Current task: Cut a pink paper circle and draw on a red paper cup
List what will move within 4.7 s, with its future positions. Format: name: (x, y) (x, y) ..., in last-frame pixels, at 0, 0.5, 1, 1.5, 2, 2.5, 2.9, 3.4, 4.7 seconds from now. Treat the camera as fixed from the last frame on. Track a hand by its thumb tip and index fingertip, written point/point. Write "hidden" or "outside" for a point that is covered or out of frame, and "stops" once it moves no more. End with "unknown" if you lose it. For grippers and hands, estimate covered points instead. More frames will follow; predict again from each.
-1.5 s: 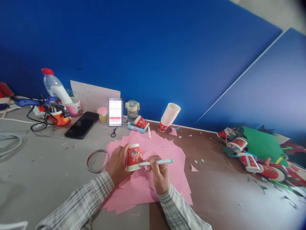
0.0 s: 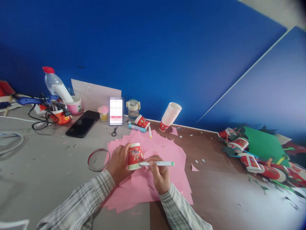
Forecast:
right hand: (152, 161)/(146, 162) (150, 162)/(145, 164) (153, 159)/(148, 162) (151, 160)/(146, 162) (151, 161)/(146, 162) (150, 159)/(145, 161) (154, 158)/(148, 162) (155, 156)/(149, 161) (155, 156)/(150, 162)

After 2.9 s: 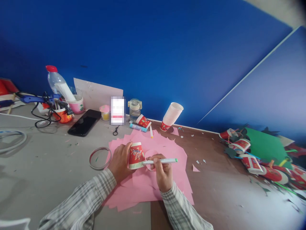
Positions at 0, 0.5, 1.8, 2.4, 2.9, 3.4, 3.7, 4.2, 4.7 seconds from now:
white marker with green end: (160, 161) (160, 160) (160, 159) (161, 158) (160, 158) (159, 162) (167, 159) (157, 158) (153, 159)
right hand: (155, 158)/(149, 161) (157, 156)/(150, 161) (156, 155)/(151, 162) (160, 154)/(152, 156) (158, 154)/(151, 161) (154, 159)/(148, 161) (162, 154)/(158, 148) (153, 159)/(152, 148) (150, 165)/(149, 149)

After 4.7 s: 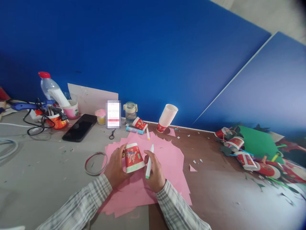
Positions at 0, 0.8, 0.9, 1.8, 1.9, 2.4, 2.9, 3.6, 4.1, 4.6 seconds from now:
white marker with green end: (150, 162) (153, 162) (150, 162) (151, 163) (150, 164) (143, 168) (149, 169) (153, 168) (151, 169) (150, 171)
left hand: (137, 169)/(127, 144) (138, 177)/(125, 143) (139, 177)/(126, 143) (138, 174)/(125, 143) (138, 175)/(126, 143) (138, 175)/(129, 145) (138, 173)/(131, 148) (138, 175)/(131, 148) (139, 172)/(130, 148) (138, 170)/(130, 148)
right hand: (147, 168)/(145, 152) (145, 165)/(147, 152) (144, 166)/(145, 153) (146, 165)/(145, 154) (145, 166)/(143, 155) (139, 169)/(135, 159) (142, 172)/(141, 158) (150, 164)/(143, 166) (149, 166)/(141, 168) (147, 168)/(141, 170)

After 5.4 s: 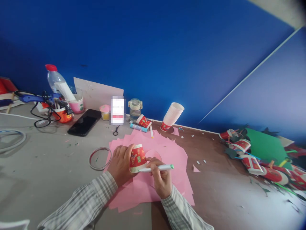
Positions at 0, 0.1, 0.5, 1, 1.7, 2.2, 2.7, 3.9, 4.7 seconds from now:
white marker with green end: (156, 168) (156, 168) (158, 167) (159, 166) (160, 165) (159, 165) (159, 165) (161, 162) hidden
right hand: (154, 164)/(146, 169) (153, 164)/(146, 167) (156, 162)/(148, 166) (158, 161)/(150, 166) (159, 160)/(150, 164) (158, 160)/(150, 166) (158, 160)/(149, 164) (160, 157)/(152, 163) unknown

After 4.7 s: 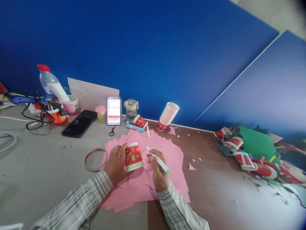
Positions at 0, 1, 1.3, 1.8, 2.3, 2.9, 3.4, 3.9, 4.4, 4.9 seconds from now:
white marker with green end: hidden (143, 170) (145, 170) (151, 162) (150, 163) (152, 162) (153, 160) (151, 161) (155, 164) (147, 165)
left hand: (137, 166)/(129, 143) (138, 173)/(129, 143) (137, 166)/(130, 144) (139, 166)/(131, 145) (138, 166)/(130, 145) (138, 167)/(130, 145) (138, 167)/(130, 145) (138, 167)/(130, 145) (137, 166)/(129, 143) (137, 164)/(126, 141)

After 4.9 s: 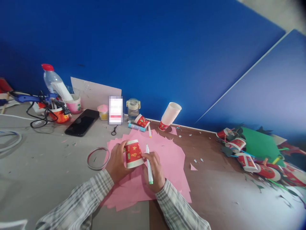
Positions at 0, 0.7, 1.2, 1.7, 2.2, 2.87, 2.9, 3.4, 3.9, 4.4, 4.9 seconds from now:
white marker with green end: (149, 165) (148, 170) (158, 160) (155, 159) stops
right hand: (146, 166)/(142, 156) (144, 168)/(139, 160) (155, 161)/(148, 158) (152, 159)/(145, 162) stops

